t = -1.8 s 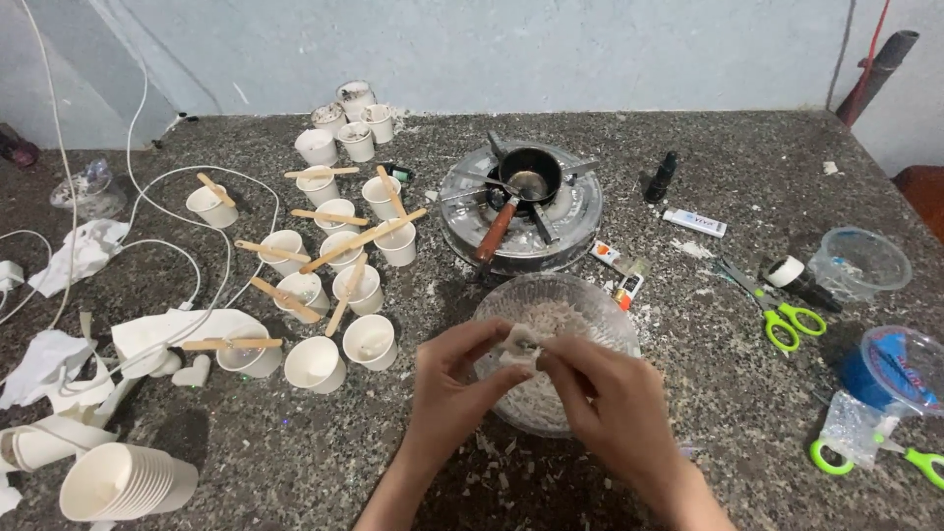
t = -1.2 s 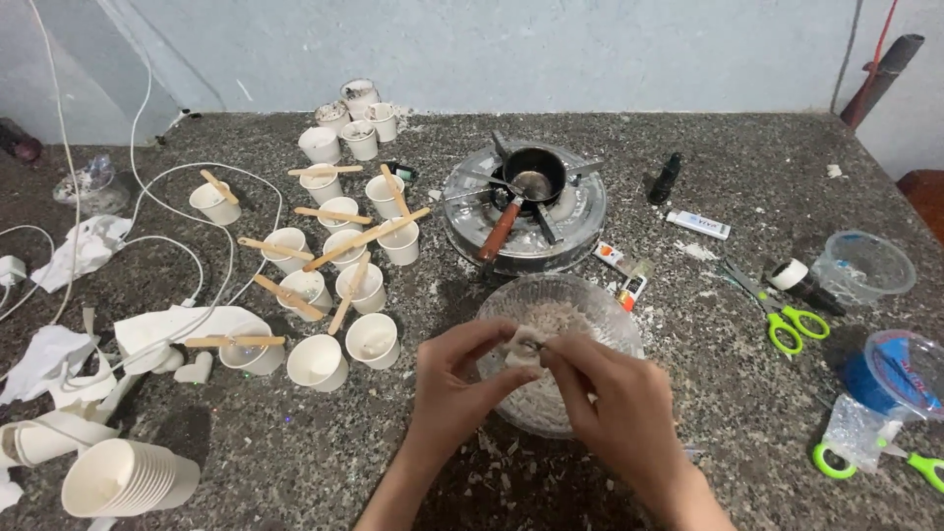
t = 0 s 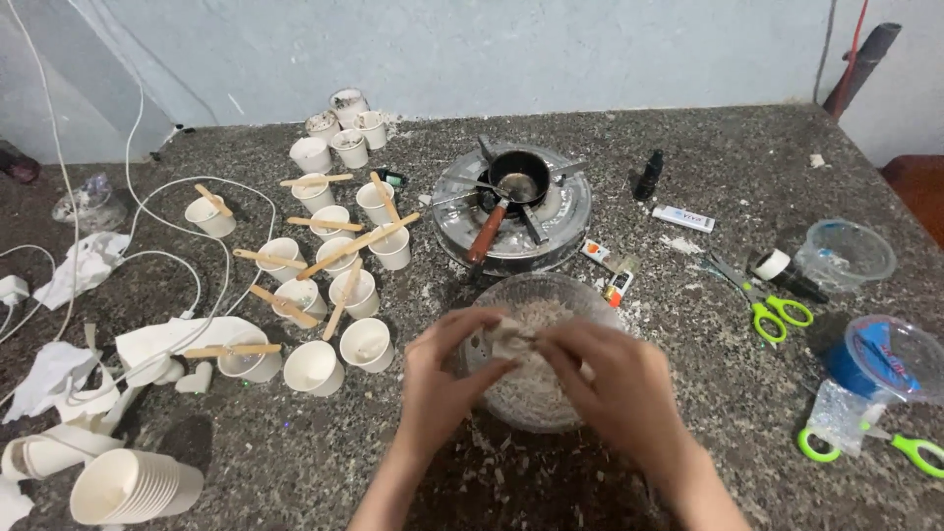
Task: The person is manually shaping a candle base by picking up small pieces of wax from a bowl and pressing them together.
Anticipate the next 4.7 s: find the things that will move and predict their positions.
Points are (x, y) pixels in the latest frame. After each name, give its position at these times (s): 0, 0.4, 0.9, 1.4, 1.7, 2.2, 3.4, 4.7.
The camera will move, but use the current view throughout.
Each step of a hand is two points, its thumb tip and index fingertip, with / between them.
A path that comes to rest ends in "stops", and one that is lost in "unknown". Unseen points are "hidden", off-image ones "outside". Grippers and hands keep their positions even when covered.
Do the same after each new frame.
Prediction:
small white wax piece: (510, 341) (497, 333) (500, 338) (492, 330) (494, 333) (495, 340) (495, 341) (505, 350)
craft knife with blue handle: (533, 341) (525, 346) (525, 353) (518, 357) (518, 355) (518, 358) (517, 357) (525, 358)
right hand: (547, 345)/(537, 342) (541, 359)/(528, 341) (538, 362)/(529, 350) (535, 365)/(527, 352) (534, 364)/(526, 353) (534, 364)/(525, 355) (530, 364)/(527, 356) (539, 365)/(530, 358)

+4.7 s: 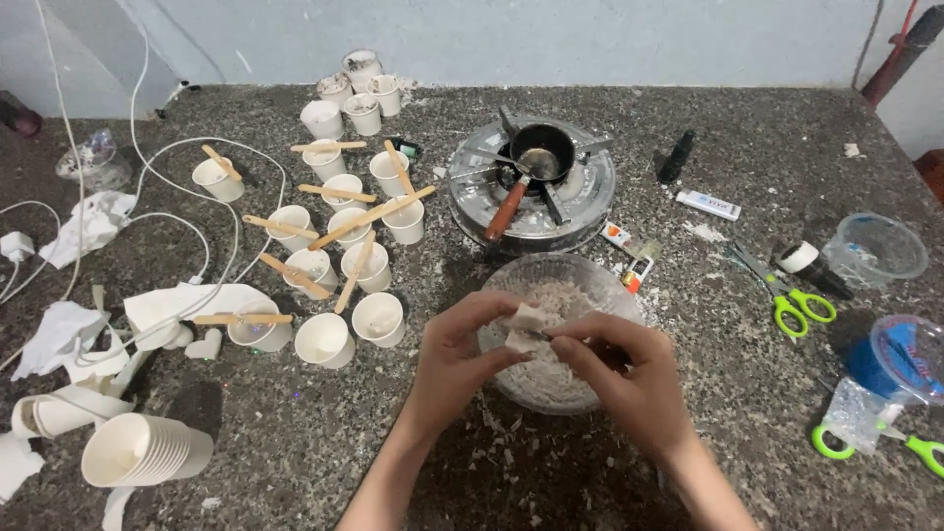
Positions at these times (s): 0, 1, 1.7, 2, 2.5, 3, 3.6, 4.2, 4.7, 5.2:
right hand: (557, 344)/(547, 337) (553, 346)/(540, 340) (551, 353)/(541, 348) (552, 352)/(547, 357) (554, 361)/(544, 362) (552, 364)/(539, 361) (547, 355)/(537, 357) (551, 361)/(539, 360) (552, 362)/(541, 362) (557, 342)/(544, 338)

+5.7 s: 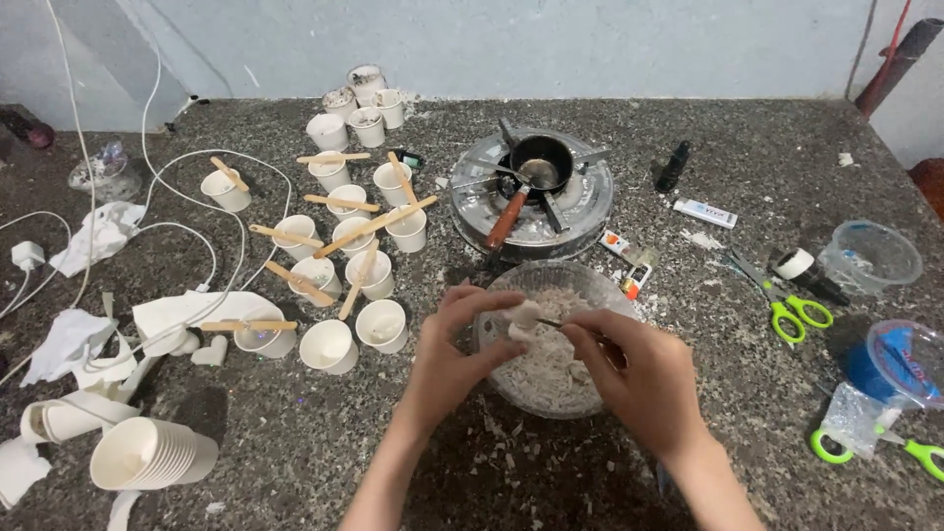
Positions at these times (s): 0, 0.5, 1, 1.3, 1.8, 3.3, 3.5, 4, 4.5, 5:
craft knife with blue handle: (552, 323) (542, 332) (551, 327) (547, 322) (541, 336) (562, 312) (572, 317) (550, 320) (545, 333) (548, 317)
left hand: (524, 348)/(520, 300) (533, 347)/(534, 315) (533, 351)/(532, 316) (535, 352)/(531, 317) (537, 355)/(533, 312) (537, 354)/(531, 310) (536, 349)/(527, 309) (539, 349)/(531, 308) (536, 347)/(530, 304) (526, 338)/(519, 299)
right hand: (570, 336)/(565, 325) (553, 344)/(543, 333) (567, 333)/(553, 333) (569, 335)/(558, 334) (547, 347)/(539, 337) (578, 324)/(571, 319) (585, 326)/(577, 327) (562, 336)/(552, 328) (548, 345)/(540, 336) (563, 326)/(566, 312)

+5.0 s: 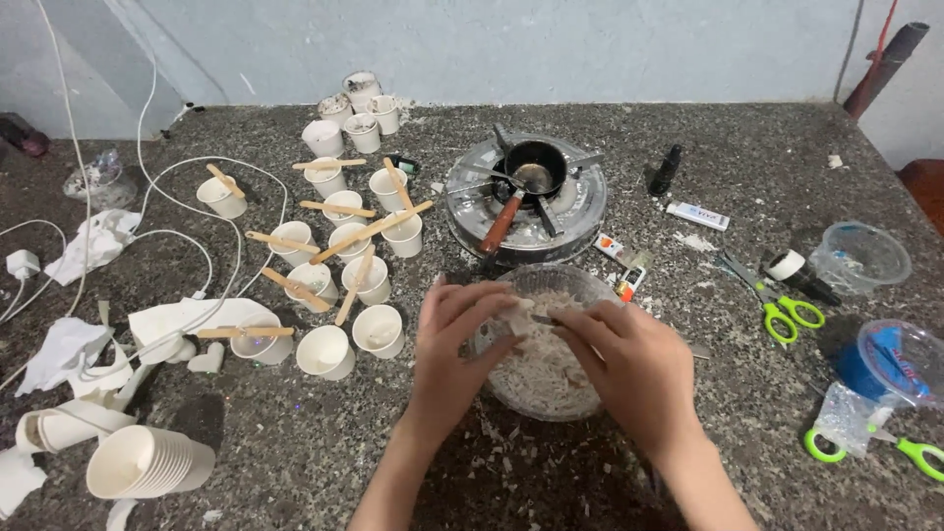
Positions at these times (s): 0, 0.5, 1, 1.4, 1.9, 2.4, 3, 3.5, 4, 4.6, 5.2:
small white wax piece: (519, 317) (528, 327) (527, 327) (527, 332) (518, 317) (487, 301) (509, 304) (513, 323) stops
craft knife with blue handle: (544, 320) (551, 320) (542, 324) (541, 333) (550, 316) (552, 307) (532, 326) (531, 332) (533, 335) stops
left hand: (523, 341)/(515, 303) (530, 346)/(528, 303) (533, 349)/(529, 307) (534, 356)/(528, 308) (527, 343)/(517, 300) (494, 322)/(483, 291) (520, 336)/(514, 280) (522, 343)/(522, 302) (524, 350)/(522, 304) (523, 349)/(520, 300) (516, 349)/(511, 300)
right hand: (559, 329)/(562, 315) (572, 337)/(563, 322) (552, 345)/(540, 330) (550, 352)/(538, 330) (567, 331)/(558, 317) (566, 324)/(562, 304) (551, 342)/(543, 322) (551, 346)/(538, 330) (550, 347)/(537, 331) (552, 351)/(539, 340) (544, 350)/(536, 339)

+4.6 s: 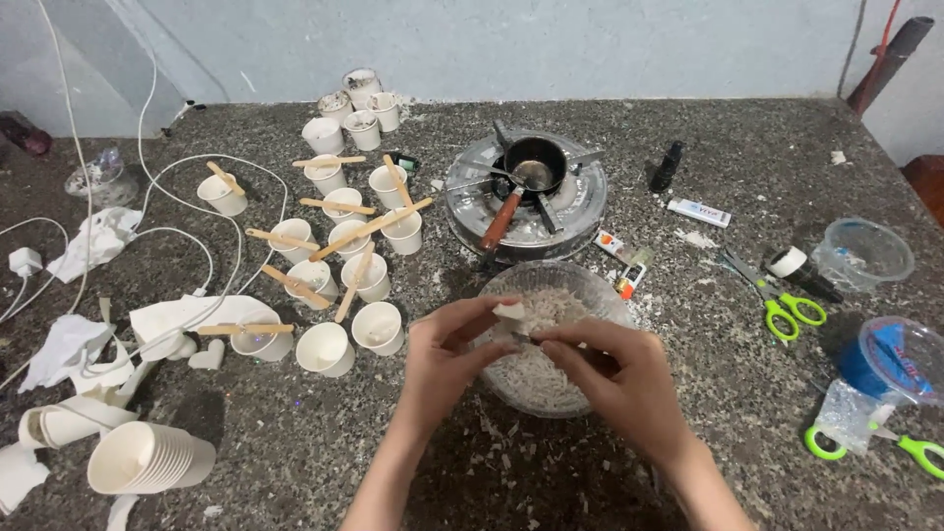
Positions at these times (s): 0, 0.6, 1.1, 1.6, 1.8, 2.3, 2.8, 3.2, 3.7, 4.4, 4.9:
craft knife with blue handle: (527, 339) (525, 341) (529, 345) (537, 330) (538, 324) (534, 327) (533, 329) (532, 339) (551, 315) (528, 334) (532, 328)
left hand: (519, 348)/(516, 299) (512, 348)/(507, 299) (510, 342)/(507, 297) (511, 342)/(501, 301) (516, 347)/(516, 304) (521, 355)/(516, 315) (524, 361)/(513, 311) (524, 361)/(516, 315) (509, 328)/(515, 304) (514, 336)/(503, 293) (523, 346)/(515, 298)
right hand: (548, 351)/(535, 339) (539, 350)/(532, 338) (542, 352)/(530, 342) (556, 342)/(544, 331) (559, 336)/(541, 327) (556, 340)/(544, 328) (556, 343)/(544, 327) (551, 354)/(533, 337) (564, 325)/(567, 316) (549, 344)/(534, 332) (547, 338)/(542, 324)

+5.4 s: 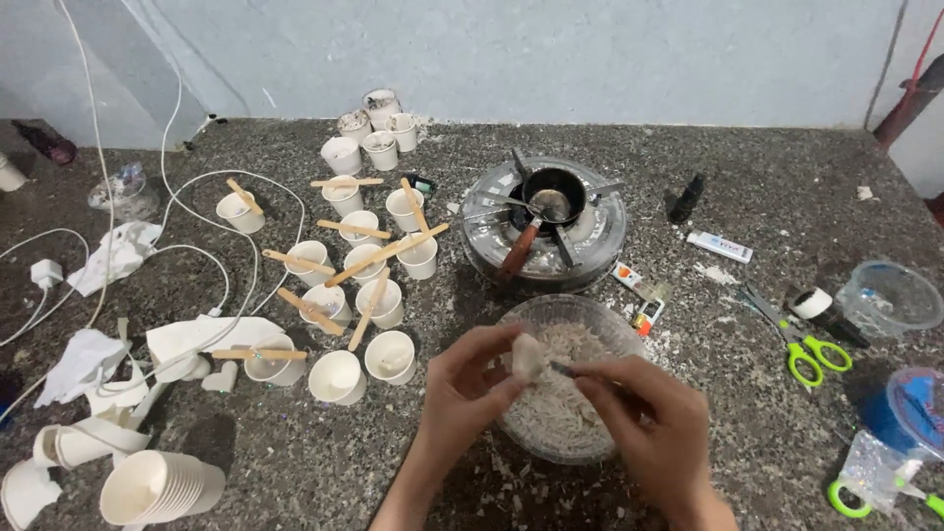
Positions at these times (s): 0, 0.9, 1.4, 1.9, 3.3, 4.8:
craft knife with blue handle: (563, 369) (550, 375) (545, 374) (560, 364) (543, 377) (572, 355)
left hand: (528, 378)/(524, 331) (524, 376)/(528, 342) (539, 390)/(525, 349) stops
right hand: (583, 384)/(575, 372) (568, 389)/(560, 380) (562, 390)/(557, 374) (576, 381)/(574, 365) (561, 393)/(558, 377) (590, 371)/(585, 362)

